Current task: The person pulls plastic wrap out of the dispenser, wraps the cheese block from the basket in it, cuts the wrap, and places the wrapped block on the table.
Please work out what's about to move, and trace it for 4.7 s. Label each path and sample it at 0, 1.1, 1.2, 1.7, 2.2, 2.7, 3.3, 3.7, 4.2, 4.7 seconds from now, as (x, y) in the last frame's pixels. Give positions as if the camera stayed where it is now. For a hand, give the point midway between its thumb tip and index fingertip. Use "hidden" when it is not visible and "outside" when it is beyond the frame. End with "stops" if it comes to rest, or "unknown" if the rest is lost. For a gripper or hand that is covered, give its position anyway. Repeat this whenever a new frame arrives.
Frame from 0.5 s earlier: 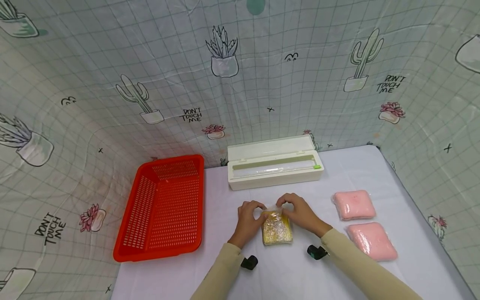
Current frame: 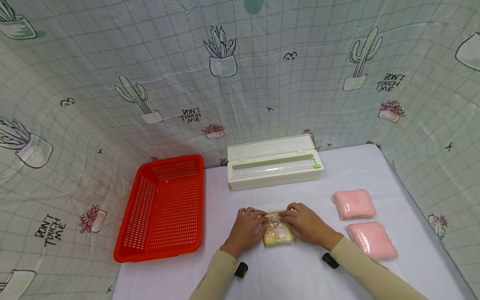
yellow cheese block in plastic wrap: (277, 228) (277, 229) (277, 229) (278, 227) (279, 228) (275, 228) (280, 220) (290, 209) stops
left hand: (270, 221) (274, 227) (273, 227) (275, 236) (270, 223) (263, 223) (274, 221) (284, 210) stops
right hand: (284, 220) (280, 227) (280, 226) (286, 229) (283, 215) (280, 221) (290, 217) (299, 206) stops

